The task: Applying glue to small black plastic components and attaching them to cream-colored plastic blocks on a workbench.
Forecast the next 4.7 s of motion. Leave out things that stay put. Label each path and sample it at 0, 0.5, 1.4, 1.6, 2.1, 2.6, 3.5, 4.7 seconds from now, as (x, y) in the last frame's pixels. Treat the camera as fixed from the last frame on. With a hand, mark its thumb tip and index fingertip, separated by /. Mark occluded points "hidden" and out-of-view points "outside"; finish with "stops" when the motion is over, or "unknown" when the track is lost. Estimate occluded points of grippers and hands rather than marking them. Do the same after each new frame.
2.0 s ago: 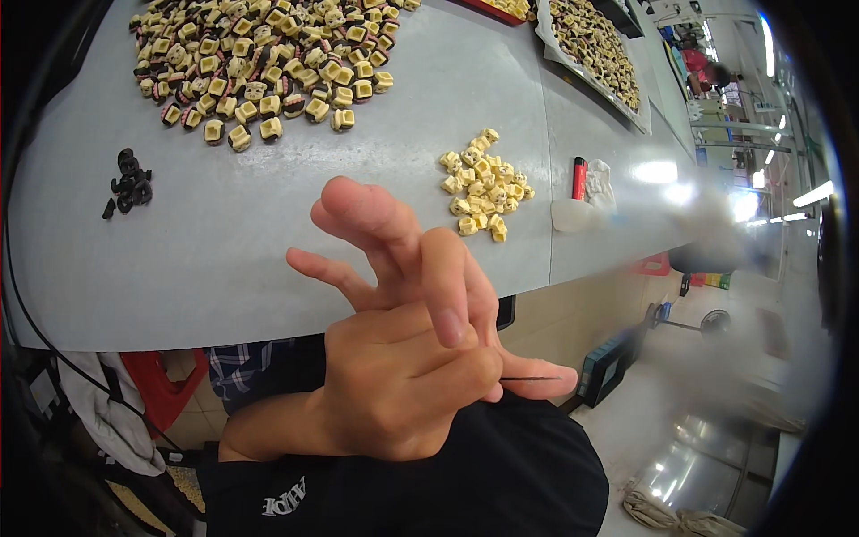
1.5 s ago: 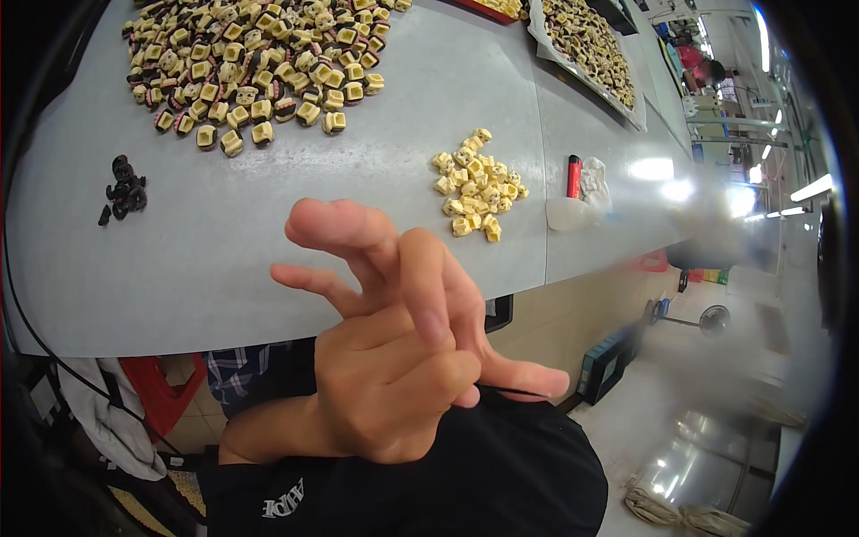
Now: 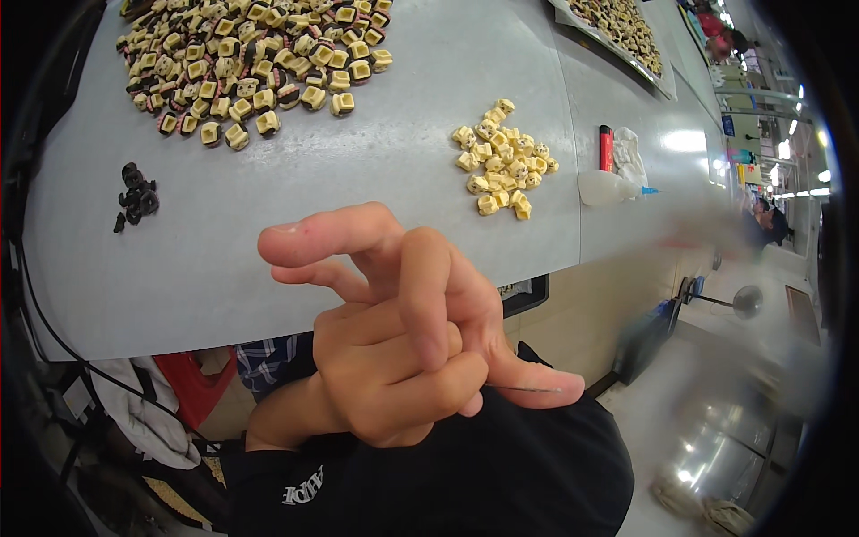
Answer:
small knife with yellow handle: (521, 389) (516, 387) (520, 354) (522, 362) (527, 366) (516, 400) (341, 278) (328, 286)
left hand: (471, 376)/(456, 369) (463, 376)/(451, 370) (465, 350)/(459, 339) (469, 347)/(464, 342) (490, 350)/(454, 361) (479, 375)/(460, 376) (306, 281)/(294, 282) (304, 285)/(283, 291)
right hand: (524, 419)/(407, 348) (546, 377)/(412, 330) (596, 355)/(414, 320) (612, 356)/(422, 326) (606, 326)/(425, 322) (593, 304)/(407, 324) (569, 374)/(280, 218) (579, 226)/(312, 221)

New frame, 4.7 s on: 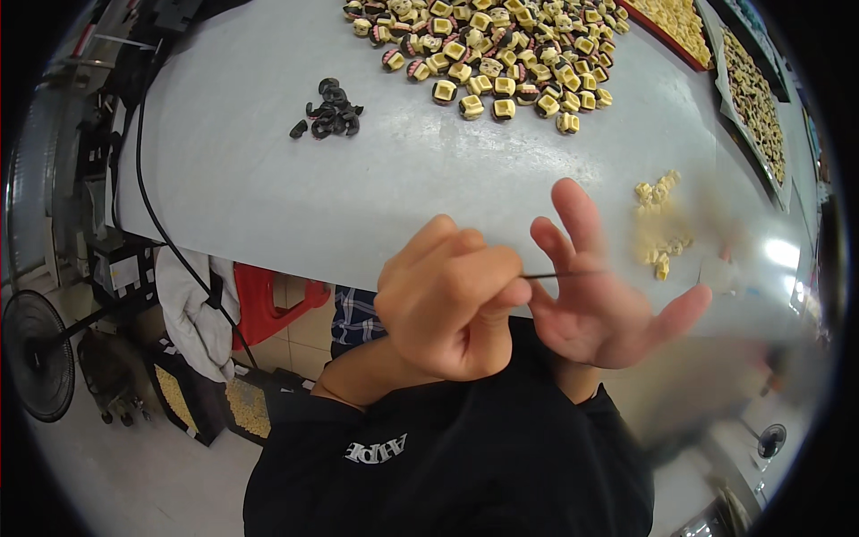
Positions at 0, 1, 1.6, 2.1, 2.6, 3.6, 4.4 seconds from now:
small knife with yellow handle: (550, 275) (539, 235) (527, 209) (535, 221) (555, 229) (555, 196) (620, 225)
left hand: (519, 266)/(512, 265) (505, 229)/(495, 237) (490, 219)/(488, 229) (492, 219)/(489, 228) (503, 220)/(497, 227) (523, 201)/(517, 217) (590, 225)/(580, 238)
right hand: (717, 296)/(572, 218) (711, 341)/(608, 166) (699, 376)/(609, 169) unknown

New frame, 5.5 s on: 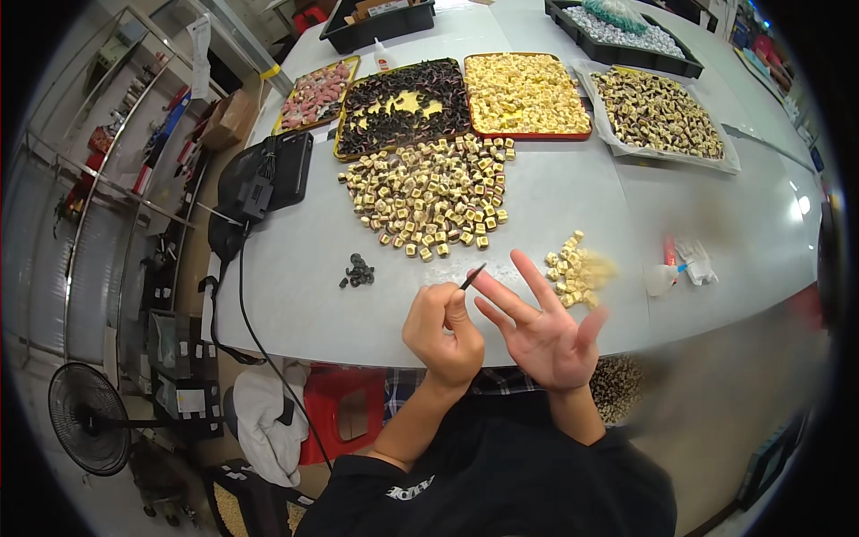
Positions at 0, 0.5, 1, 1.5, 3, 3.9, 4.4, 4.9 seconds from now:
small knife with yellow handle: (471, 277) (466, 277) (501, 302) (488, 289) (497, 300) (489, 290) (500, 302) (492, 294)
left hand: (455, 287)/(456, 296) (450, 289)/(453, 296) (474, 301)/(478, 307) (466, 296)/(470, 302) (470, 304)/(475, 307) (470, 300)/(475, 305) (474, 304)/(480, 312) (470, 298)/(473, 306)

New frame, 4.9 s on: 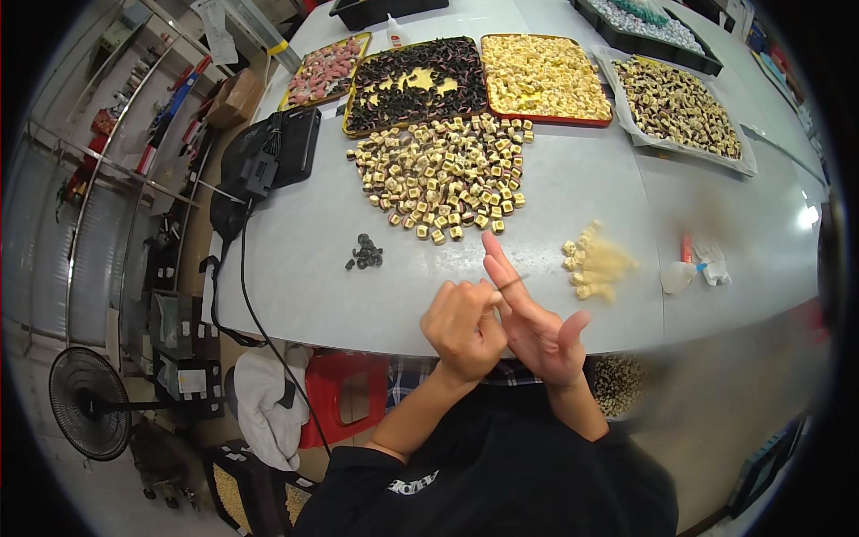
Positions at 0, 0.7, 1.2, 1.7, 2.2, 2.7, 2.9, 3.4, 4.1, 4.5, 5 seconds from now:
small knife with yellow handle: (510, 283) (518, 287) (511, 286) (514, 289) (496, 274) (501, 277) (512, 288) (516, 307) (542, 232) (630, 198) (638, 207)
left hand: (486, 286)/(490, 295) (496, 292)/(498, 297) (487, 292)/(492, 297) (489, 292)/(492, 299) (482, 288)/(485, 291) (480, 287)/(484, 291) (484, 291)/(487, 297) (490, 307)/(492, 316) (529, 239)/(530, 241) (630, 183)/(630, 173) (357, 241)/(355, 240)

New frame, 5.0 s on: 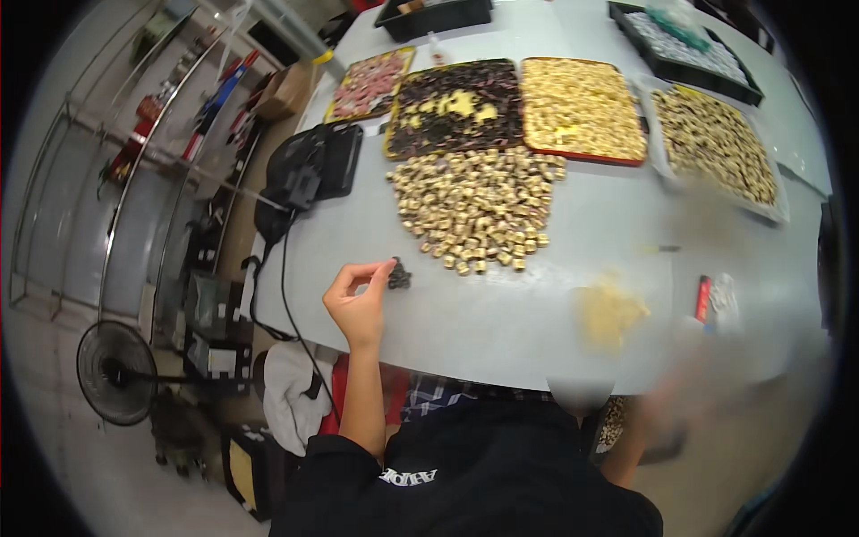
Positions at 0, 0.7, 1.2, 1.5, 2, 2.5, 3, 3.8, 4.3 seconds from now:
glue bottle with blue nozzle: (690, 332) hidden hidden hidden hidden (665, 287) (608, 264) (599, 250) (560, 253)
small black curved plastic piece: (377, 284) (377, 284) (377, 284) (377, 284) (384, 283) (444, 291) (516, 301) (498, 294) (485, 289)
left hand: (385, 264)/(383, 264) (365, 293)/(369, 287) (338, 285)/(344, 271) (355, 291)/(353, 279) (377, 293)/(375, 283) (448, 283)/(446, 278) (507, 311)/(512, 300) (505, 304)/(513, 297) (485, 299)/(497, 282)
right hand: (708, 363)/(714, 349) (700, 361)/(721, 345) (694, 365)/(717, 350) (687, 334)/(705, 319) (695, 337)/(711, 323) (670, 299)/(683, 259) (689, 324)/(596, 225) (628, 270)/(576, 233) (558, 262)/(568, 234)

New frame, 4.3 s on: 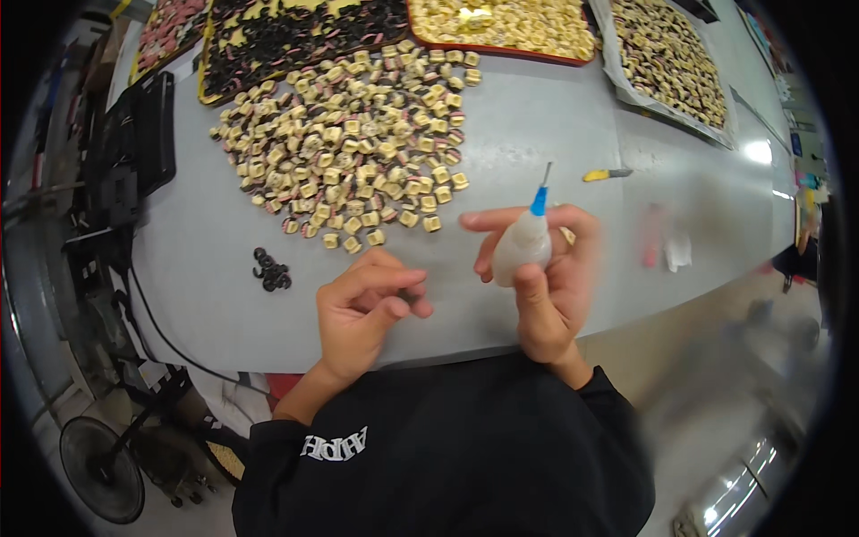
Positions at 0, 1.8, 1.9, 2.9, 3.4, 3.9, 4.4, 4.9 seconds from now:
glue bottle with blue nozzle: (523, 246) (491, 255) (491, 255) (490, 248) (492, 251) (651, 227) (647, 214) (644, 221)
small black curved plastic piece: (408, 295) hidden hidden (437, 316) (434, 314) (413, 311) (399, 309) (408, 310)
right hand: (527, 273)/(530, 209) (570, 304)/(566, 251) (569, 304)/(565, 251) (575, 303)/(567, 246) (579, 300)/(574, 245) (659, 257)/(672, 229) (641, 220)/(667, 215) (593, 266)/(602, 251)

